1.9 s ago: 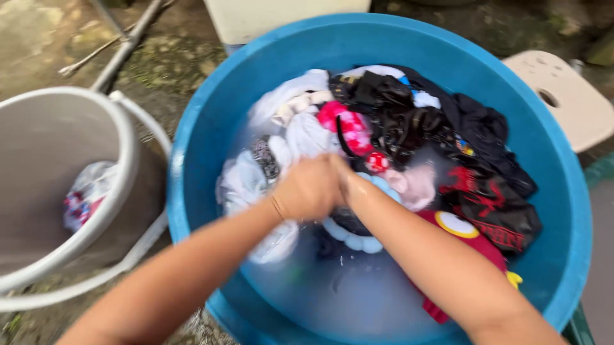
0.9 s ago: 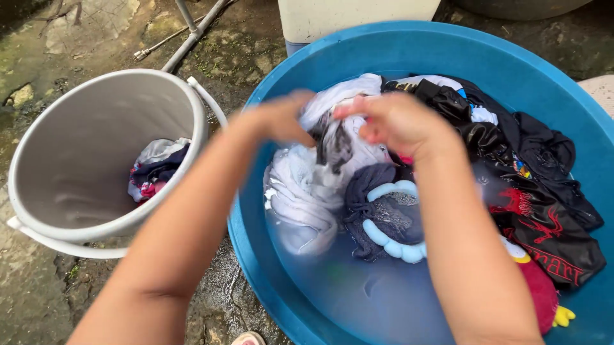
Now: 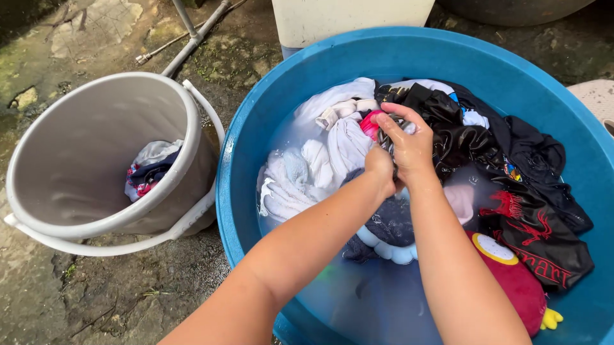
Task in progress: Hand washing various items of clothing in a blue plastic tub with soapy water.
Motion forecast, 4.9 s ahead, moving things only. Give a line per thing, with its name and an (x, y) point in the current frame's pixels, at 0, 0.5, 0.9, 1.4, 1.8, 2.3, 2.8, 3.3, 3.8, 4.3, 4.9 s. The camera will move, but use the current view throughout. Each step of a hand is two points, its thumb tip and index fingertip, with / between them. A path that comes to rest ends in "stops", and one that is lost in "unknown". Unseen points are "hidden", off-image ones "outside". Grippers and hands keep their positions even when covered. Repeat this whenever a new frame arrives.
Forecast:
black-and-white patterned sock: (391, 132) (381, 146) (286, 71) (153, 148) stops
cream and printed garment bundle: (343, 112) (343, 112) (351, 108) (358, 104) (342, 148) (414, 76) (410, 114) (410, 126) (424, 126) (440, 205) (282, 66)
white shirt with dark trim: (347, 147) (347, 147) (347, 147) (347, 147) (347, 147) (347, 147) (347, 147) (347, 147) (347, 147) (347, 147) (348, 162)
left hand: (385, 139)/(405, 143) (363, 136)/(368, 144) (253, 48)/(255, 65) (156, 82)/(141, 89) (314, 155)/(305, 114) (418, 58)/(407, 48) (365, 103)/(383, 114) (388, 101)/(405, 102) (403, 108)/(402, 89) (431, 207)/(439, 196) (276, 59)/(262, 39)
right hand: (382, 121)/(384, 112) (396, 108)/(396, 121) (344, 98)/(333, 107) (334, 134)/(336, 117) (352, 165)/(359, 163) (416, 101)/(454, 51) (433, 125)/(433, 110) (436, 132)/(423, 114) (475, 113)/(447, 101) (449, 187)/(426, 180) (365, 151)/(364, 147)

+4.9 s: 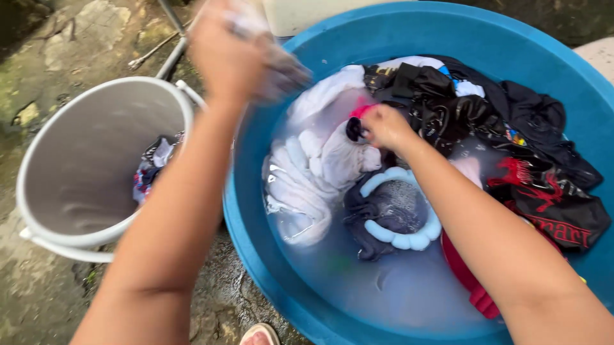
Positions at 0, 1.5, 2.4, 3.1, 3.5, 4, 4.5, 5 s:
cream and printed garment bundle: (269, 58) (149, 159) stops
white shirt with dark trim: (347, 151) (341, 49) (408, 89) (404, 115) (384, 103) (417, 81) (405, 151) (440, 163)
left hand: (261, 50)/(244, 31) outside (342, 59)/(372, 55) (367, 87)/(382, 85) (356, 77)/(376, 75) (408, 73)/(417, 72) (389, 114)/(402, 115) (426, 92)/(448, 101)
right hand: (363, 138)/(362, 134) (373, 85)/(385, 77) (466, 77)/(446, 66) (432, 131)/(401, 143) (387, 143)/(433, 95) (429, 125)/(458, 84) (429, 177)/(408, 159) (504, 112)/(455, 97)

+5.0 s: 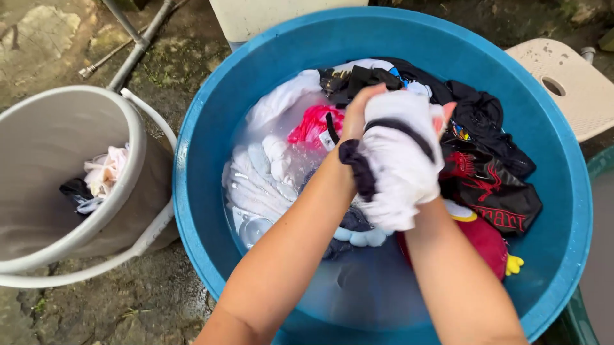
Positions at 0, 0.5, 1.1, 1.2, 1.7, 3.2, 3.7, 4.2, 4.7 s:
white shirt with dark trim: (395, 155) (358, 193) (207, 138) (112, 128) (114, 153) hidden hidden hidden hidden
small white garment: (276, 155) (276, 155) (276, 155) (276, 155) (282, 159) (360, 95) (365, 105) (364, 118) (344, 143)
left hand: (378, 87)/(399, 94) (398, 155)/(402, 162) (253, 119)/(253, 120) (167, 99)/(171, 106) (103, 162)/(80, 155) (318, 70)/(342, 80) (327, 79)/(325, 91) (351, 94)/(341, 88) (342, 119)/(336, 112)
right hand: (451, 101)/(406, 90) (368, 123)/(361, 125) (304, 95)/(299, 103) (292, 128)/(291, 132) (288, 173)/(295, 156) (405, 68)/(371, 54) (402, 80)/(379, 69) (385, 93)/(365, 88) (356, 130)/(336, 127)

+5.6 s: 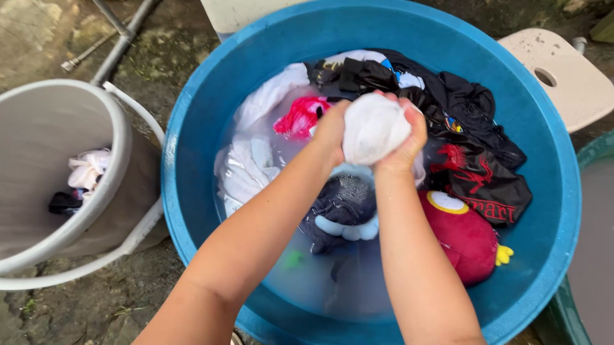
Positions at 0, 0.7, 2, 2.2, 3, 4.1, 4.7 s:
small white garment: (375, 127) (349, 163) (93, 180) stops
pale pink garment: (418, 170) (418, 170) (379, 106) (401, 103) (375, 122) (389, 207) (168, 64)
left hand: (351, 101)/(367, 108) (356, 140)/(350, 123) (356, 85)/(388, 98) (365, 86)/(385, 88) (353, 103)/(368, 103) (388, 205)/(386, 197) (90, 15)/(65, 11)
right hand: (410, 108)/(402, 106) (339, 118)/(322, 121) (407, 68)/(401, 67) (432, 85)/(420, 81) (420, 96)/(393, 85) (351, 170)/(343, 172) (263, 155)/(265, 156)

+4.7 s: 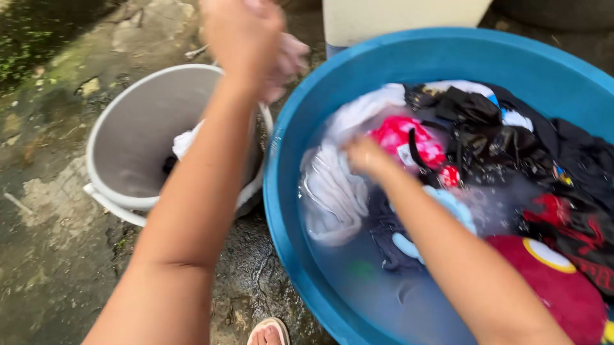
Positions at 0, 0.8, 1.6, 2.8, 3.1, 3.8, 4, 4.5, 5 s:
pale pink garment: (285, 62) (156, 163) stops
pale blue and white towel: (332, 192) (324, 200) (421, 216) (523, 175) (492, 150) (464, 154) (481, 156) (492, 169) (473, 214)
left hand: (267, 9)/(251, 3) (358, 139)/(347, 127) (445, 179)/(424, 173) (418, 147)/(477, 140) (412, 124)/(443, 120) (435, 135)/(446, 136) (440, 133)/(462, 138) (430, 132)/(468, 127) (434, 192)/(461, 207)
right hand: (344, 159)/(343, 162) (338, 205)/(343, 183) (446, 197)/(458, 158) (590, 159)/(564, 124) (512, 170)/(574, 129) (482, 173)/(442, 175) (488, 183)/(438, 185) (527, 184)/(456, 173) (563, 167)/(523, 149)

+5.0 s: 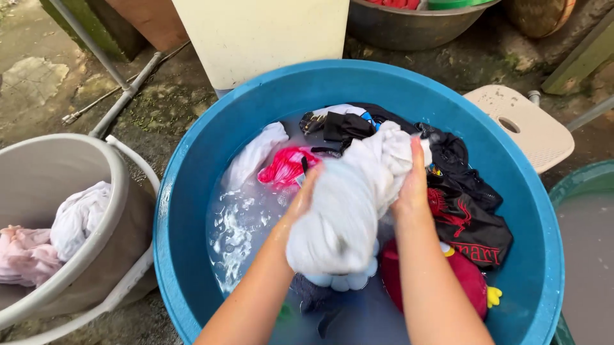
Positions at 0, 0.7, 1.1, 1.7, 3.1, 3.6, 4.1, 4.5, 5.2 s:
pale blue and white towel: (350, 201) (357, 231) (361, 185) (364, 206) (363, 145) (385, 178) (352, 194) (344, 166) (386, 126)
left hand: (327, 188)/(356, 194) (361, 199)/(368, 196) (357, 214)/(373, 217) (361, 207)/(375, 212) (311, 116)/(306, 108) (424, 184)/(420, 163) (387, 263)/(400, 257) (369, 227)/(383, 214) (401, 149)/(404, 110)
right hand: (421, 138)/(393, 129) (361, 153)/(367, 164) (418, 148)/(390, 134) (409, 142)/(384, 127) (431, 115)/(419, 112) (379, 161)/(363, 167) (351, 139)/(346, 149) (367, 116)/(348, 131) (409, 136)/(382, 110)

